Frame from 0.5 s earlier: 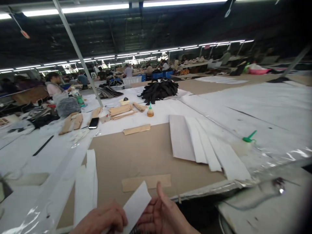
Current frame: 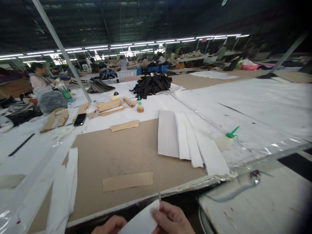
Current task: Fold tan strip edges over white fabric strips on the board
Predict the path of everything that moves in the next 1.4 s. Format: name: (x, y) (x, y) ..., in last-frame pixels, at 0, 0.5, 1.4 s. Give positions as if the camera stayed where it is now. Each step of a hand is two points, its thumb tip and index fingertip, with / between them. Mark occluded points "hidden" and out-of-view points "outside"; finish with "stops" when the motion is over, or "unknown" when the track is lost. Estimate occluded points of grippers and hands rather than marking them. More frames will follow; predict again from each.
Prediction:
white fabric strip: (140, 222) (134, 207) (132, 178)
right hand: (154, 209)/(149, 216) (155, 194)/(158, 206) (152, 176)/(153, 179)

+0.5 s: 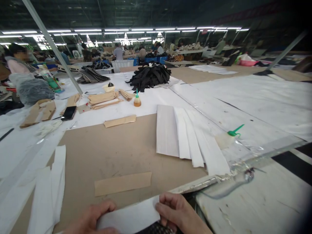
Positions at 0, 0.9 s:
white fabric strip: (130, 218) (128, 181)
left hand: (113, 233)/(113, 227) (112, 181)/(113, 179)
right hand: (154, 203)/(158, 214) (150, 178)/(151, 182)

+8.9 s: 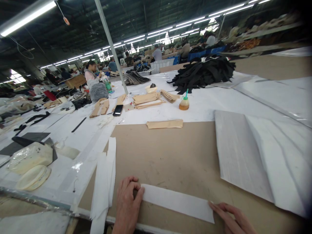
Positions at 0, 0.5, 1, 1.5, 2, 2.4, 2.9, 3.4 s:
white fabric strip: (176, 201) (176, 203) (178, 203) (183, 206) (176, 203) (186, 215) (181, 224) (209, 205)
left hand: (140, 187)/(140, 192) (140, 191)/(141, 192) (142, 198)/(143, 194) (137, 203)/(145, 196) (140, 200)/(145, 191) (203, 218)/(207, 210) (198, 209)/(198, 208) (193, 188)/(185, 188)

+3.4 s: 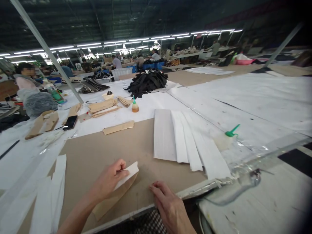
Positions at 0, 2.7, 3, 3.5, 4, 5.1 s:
white fabric strip: (124, 177) (100, 165) stops
tan strip with white lining: (113, 197) outside outside outside outside (135, 202)
left hand: (128, 171)/(123, 174) outside outside outside outside (130, 184)/(132, 183)
right hand: (160, 196)/(150, 189) outside outside outside outside (144, 194)/(137, 187)

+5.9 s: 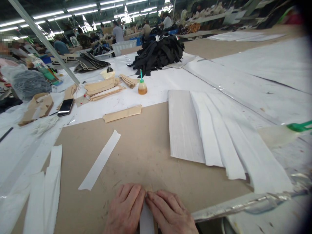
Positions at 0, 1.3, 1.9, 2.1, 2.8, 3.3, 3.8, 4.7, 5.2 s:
tan strip with white lining: (147, 220) (147, 221) (146, 219) (146, 219) (148, 222) (153, 224) (152, 221) stops
left hand: (139, 197)/(145, 191) (136, 195)/(138, 192) (134, 199)/(141, 192) (134, 199)/(141, 191) (142, 193)/(146, 193) (145, 196)/(149, 189) (145, 194)/(149, 188) (144, 191)/(146, 192) (144, 193)/(149, 191)
right hand: (156, 206)/(147, 199) (155, 208)/(146, 194) (154, 206)/(145, 191) (151, 204)/(144, 191) (161, 209)/(148, 193) stops

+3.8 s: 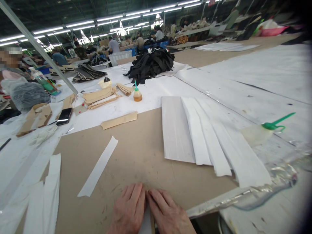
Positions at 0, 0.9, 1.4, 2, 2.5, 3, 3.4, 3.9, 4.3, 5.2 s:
tan strip with white lining: (148, 221) (146, 219) (147, 220) (146, 221) (150, 224) (147, 231) outside (121, 222) (121, 213) (120, 214)
left hand: (142, 195)/(145, 190) (140, 192)/(142, 193) (140, 194)/(145, 192) (139, 195)/(142, 191) (140, 203)/(147, 193) (139, 202)/(140, 205) outside/(141, 226) outside/(131, 219) outside/(128, 216) (151, 222)/(158, 209)
right hand: (154, 206)/(147, 193) (156, 209)/(147, 193) (157, 209)/(147, 193) (157, 208)/(146, 193) (159, 212)/(146, 194) (160, 206)/(151, 196) outside (177, 188)/(166, 184) outside/(134, 214) outside/(148, 228)

